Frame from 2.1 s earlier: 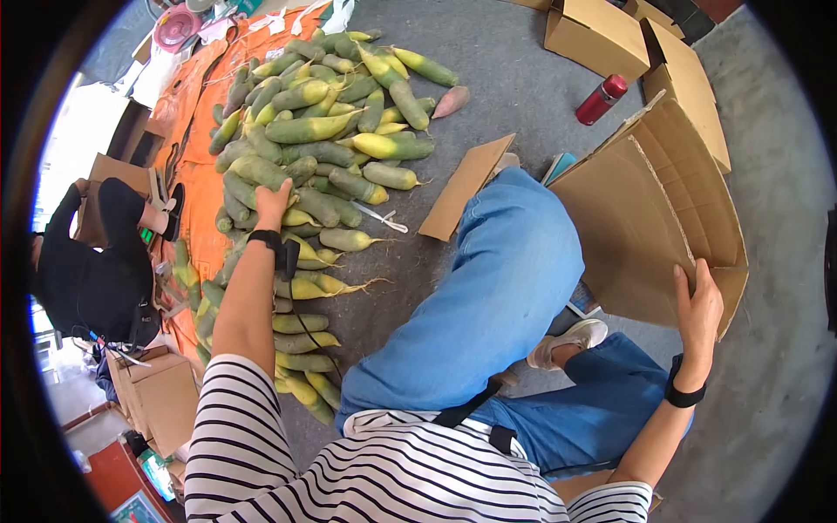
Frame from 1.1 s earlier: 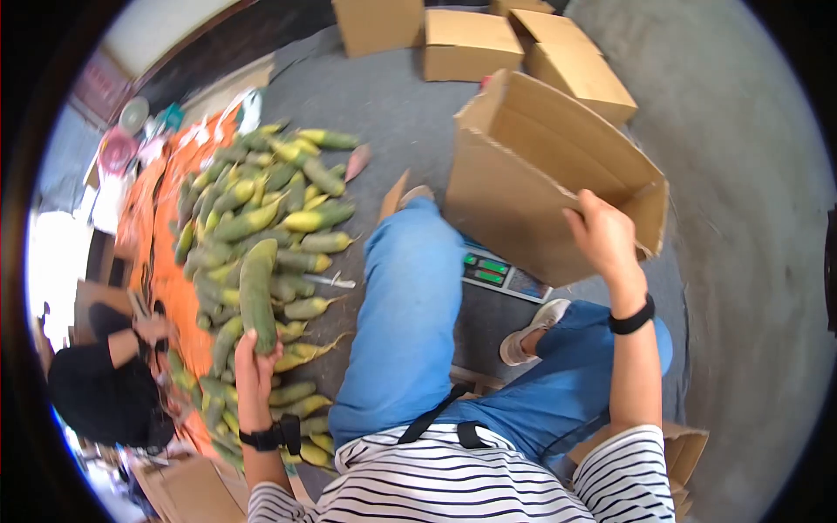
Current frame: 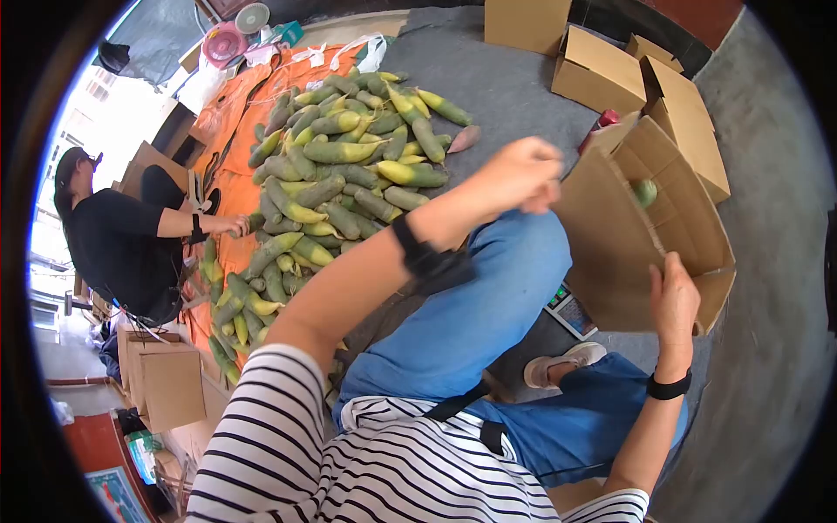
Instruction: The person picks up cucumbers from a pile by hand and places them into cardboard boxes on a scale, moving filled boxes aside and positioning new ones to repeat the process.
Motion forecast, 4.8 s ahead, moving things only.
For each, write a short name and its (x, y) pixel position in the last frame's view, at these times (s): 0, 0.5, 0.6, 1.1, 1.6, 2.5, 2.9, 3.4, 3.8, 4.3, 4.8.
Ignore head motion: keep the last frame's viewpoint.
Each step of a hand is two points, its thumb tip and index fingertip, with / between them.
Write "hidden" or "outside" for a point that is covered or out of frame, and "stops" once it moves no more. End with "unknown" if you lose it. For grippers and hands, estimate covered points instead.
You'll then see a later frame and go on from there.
green radish with thin root: (315, 289) (315, 289) (315, 289) (315, 289) (315, 289) (315, 289) (312, 282) (340, 274) (479, 181) (690, 248) hidden
left hand: (559, 165)/(558, 169) (356, 294)/(353, 303) (368, 300)/(367, 309) (381, 322)/(376, 321) (381, 338)/(376, 336) (321, 290)/(320, 302) (320, 276)/(324, 285) (339, 297)/(346, 293) (421, 252)/(417, 195) (654, 208)/(684, 203) (365, 313)/(364, 304)
right hand: (656, 267)/(668, 271) (649, 252)/(665, 259) (653, 258)/(671, 265) (661, 175)/(651, 163) (666, 209)/(652, 190) (674, 240)/(669, 259) (663, 271)/(676, 258) (657, 259)/(671, 250) (655, 272)/(666, 271) stops

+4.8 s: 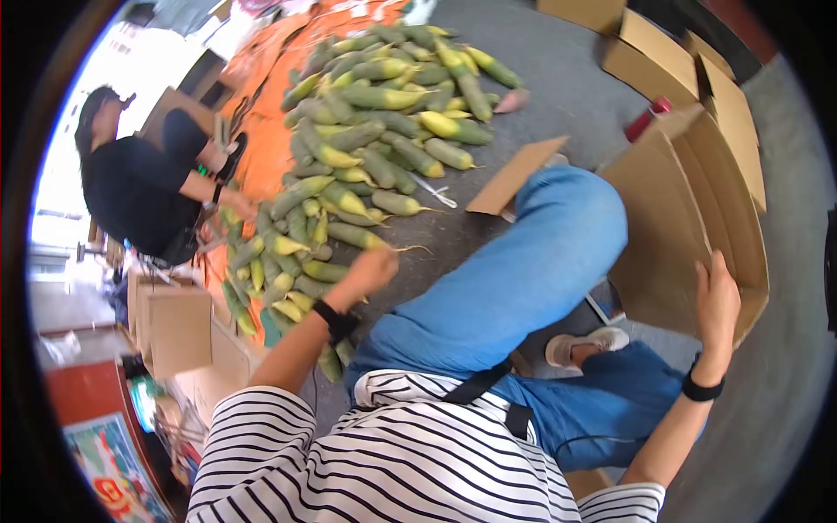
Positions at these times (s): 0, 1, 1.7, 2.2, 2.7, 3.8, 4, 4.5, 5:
tapered green and yellow radish: (296, 225) (296, 225) (307, 261) (401, 247) (763, 178) hidden hidden hidden hidden
green radish with long root: (356, 237) (356, 237) (356, 237) (356, 237) (356, 237) (356, 237) (356, 237) (361, 239) (460, 184)
left hand: (395, 265)/(394, 256) (293, 236)/(296, 249) (328, 273)/(337, 280) (366, 270)/(373, 278) (746, 153)/(718, 159) (355, 276)/(352, 281) (370, 246)/(370, 255) (373, 240)/(372, 251) (427, 223)/(421, 198)
right hand: (702, 262)/(712, 265) (710, 251)/(721, 255) (707, 246)/(721, 247) (702, 257)/(713, 261) (700, 260)/(711, 267) (704, 251)/(720, 260) (702, 251)/(719, 259) (704, 251)/(719, 256) (699, 264)/(714, 270)

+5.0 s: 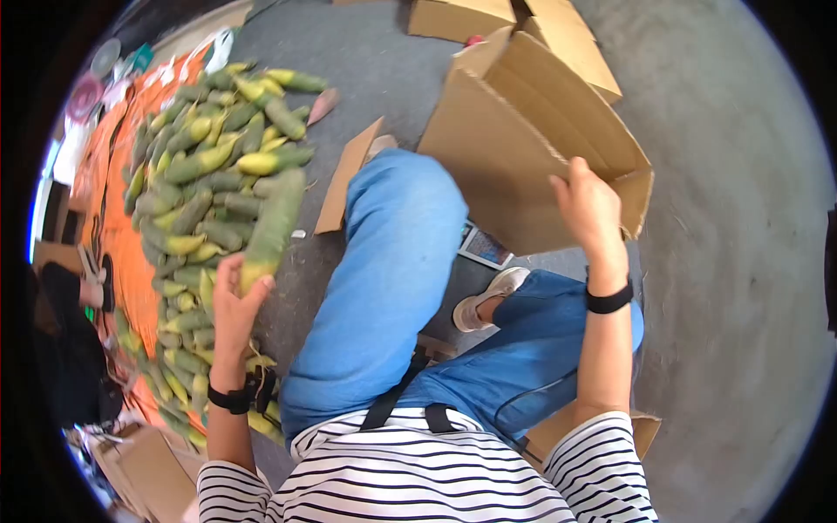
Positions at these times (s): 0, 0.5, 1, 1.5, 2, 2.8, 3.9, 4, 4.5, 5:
green radish with long root: (272, 229) (570, 138) hidden hidden hidden hidden hidden hidden hidden hidden
green radish with yellow tip: (224, 372) (224, 372) (224, 372) (224, 372) (232, 367) (227, 341) (248, 306) (246, 293) (549, 61) hidden
left hand: (265, 279)/(251, 257) (504, 91)/(516, 58) (279, 371)/(272, 371) (260, 386)/(252, 380) (259, 351)/(255, 337) (267, 346)/(257, 331) (261, 313)/(250, 295) (246, 297)/(232, 279) (528, 38)/(507, 6) (277, 269)/(271, 266)

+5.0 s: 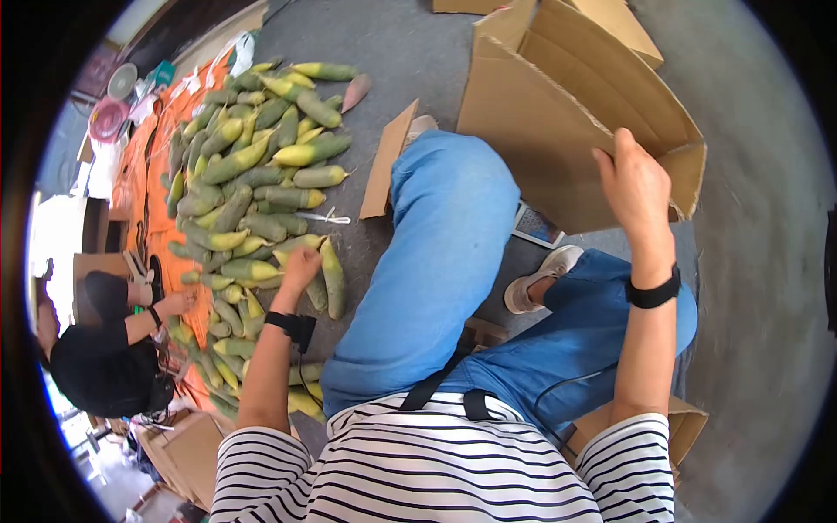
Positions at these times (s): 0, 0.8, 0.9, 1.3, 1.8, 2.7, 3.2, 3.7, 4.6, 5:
slender yellow-green radish: (332, 277) (340, 277) (342, 276) (317, 83) (597, 130) hidden hidden hidden hidden hidden
green and yellow radish: (314, 288) (314, 288) (314, 288) (314, 288) (314, 288) (301, 271) (320, 242) (681, 17) hidden hidden
left hand: (321, 258)/(315, 255) (350, 285)/(345, 287) (348, 287)/(348, 290) (348, 143)/(319, 101) (464, 65)/(458, 36) (330, 284)/(322, 292) (326, 262)/(335, 267) (550, 62)/(549, 5) (320, 200)/(308, 186) (295, 167)/(282, 143)

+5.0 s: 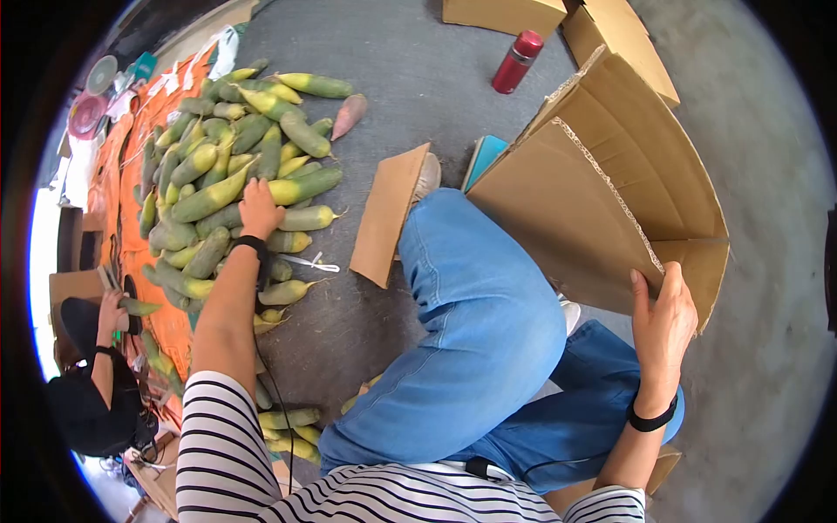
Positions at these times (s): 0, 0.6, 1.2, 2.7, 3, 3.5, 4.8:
plump half-yellow radish: (301, 188) (321, 208) (521, 167) hidden hidden hidden hidden
long green radish: (209, 199) (209, 199) (209, 199) (206, 200) (209, 202) (221, 235) (624, 182)
left hand: (278, 208)/(262, 178) (317, 237)/(298, 224) (426, 272)/(392, 193) (215, 197)/(214, 177) (213, 209)/(210, 193) (224, 258)/(210, 228) (500, 347)/(512, 311)

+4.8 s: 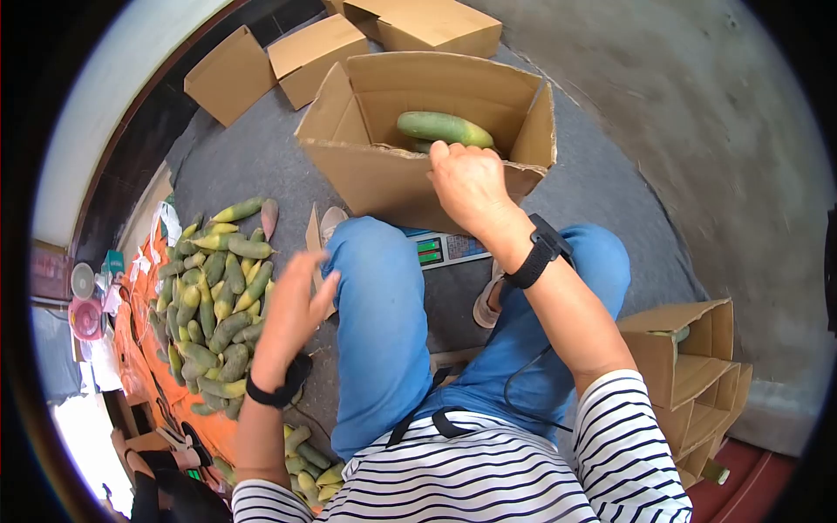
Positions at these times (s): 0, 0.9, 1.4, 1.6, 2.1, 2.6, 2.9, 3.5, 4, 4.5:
large dark green radish: hidden (225, 368) (225, 368) (231, 375) (266, 396) (237, 353) (228, 253) (317, 148) (229, 326) (281, 396)
left hand: (333, 280)/(324, 254) (261, 350)/(248, 339) (243, 358)/(239, 352) (246, 372)/(242, 364) (298, 418)/(284, 402) (206, 388)/(188, 375) (131, 332)/(138, 303) (214, 186)/(222, 175) (189, 371)/(193, 368) (248, 422)/(251, 423)
right hand: (433, 174)/(447, 164) (429, 170)/(443, 157) (425, 170)/(442, 161) (424, 169)/(440, 159) (433, 174)/(444, 158) (436, 157)/(452, 143) (439, 163)/(450, 146) (442, 171)/(451, 154) (437, 168)/(442, 154) (432, 166)/(438, 157)

